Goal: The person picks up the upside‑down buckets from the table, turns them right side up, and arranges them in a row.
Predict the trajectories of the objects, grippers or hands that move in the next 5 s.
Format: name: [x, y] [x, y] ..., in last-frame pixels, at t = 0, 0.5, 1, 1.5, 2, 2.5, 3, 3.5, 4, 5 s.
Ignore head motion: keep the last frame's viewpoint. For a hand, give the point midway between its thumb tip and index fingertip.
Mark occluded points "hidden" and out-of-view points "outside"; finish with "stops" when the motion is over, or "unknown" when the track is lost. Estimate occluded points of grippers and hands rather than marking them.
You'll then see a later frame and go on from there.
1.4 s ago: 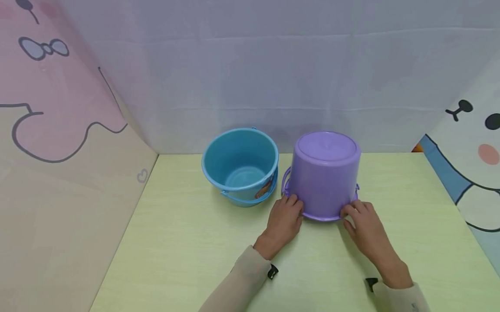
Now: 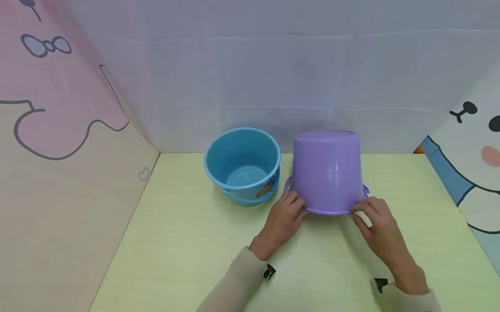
purple plastic bucket: [327, 172] [328, 172] [328, 171] [330, 171] [329, 172] [330, 180] [330, 180] [330, 180] [330, 179] [332, 184]
left hand: [305, 211] [305, 209] [304, 207] [303, 203] [302, 200] [302, 199] [303, 200] [303, 200] [301, 200] [299, 195]
right hand: [350, 215] [356, 208] [364, 204] [371, 198] [371, 197] [371, 196] [377, 197] [377, 202] [369, 206] [375, 204]

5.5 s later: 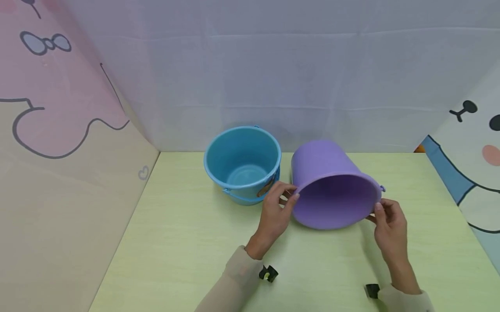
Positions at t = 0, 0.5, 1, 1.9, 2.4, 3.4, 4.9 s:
purple plastic bucket: [333, 185] [332, 186] [332, 187] [335, 188] [335, 187] [334, 178] [326, 165]
left hand: [298, 193] [297, 192] [295, 190] [293, 187] [291, 186] [294, 182] [291, 168]
right hand: [373, 203] [372, 204] [375, 197] [375, 196] [375, 195] [374, 187] [365, 162]

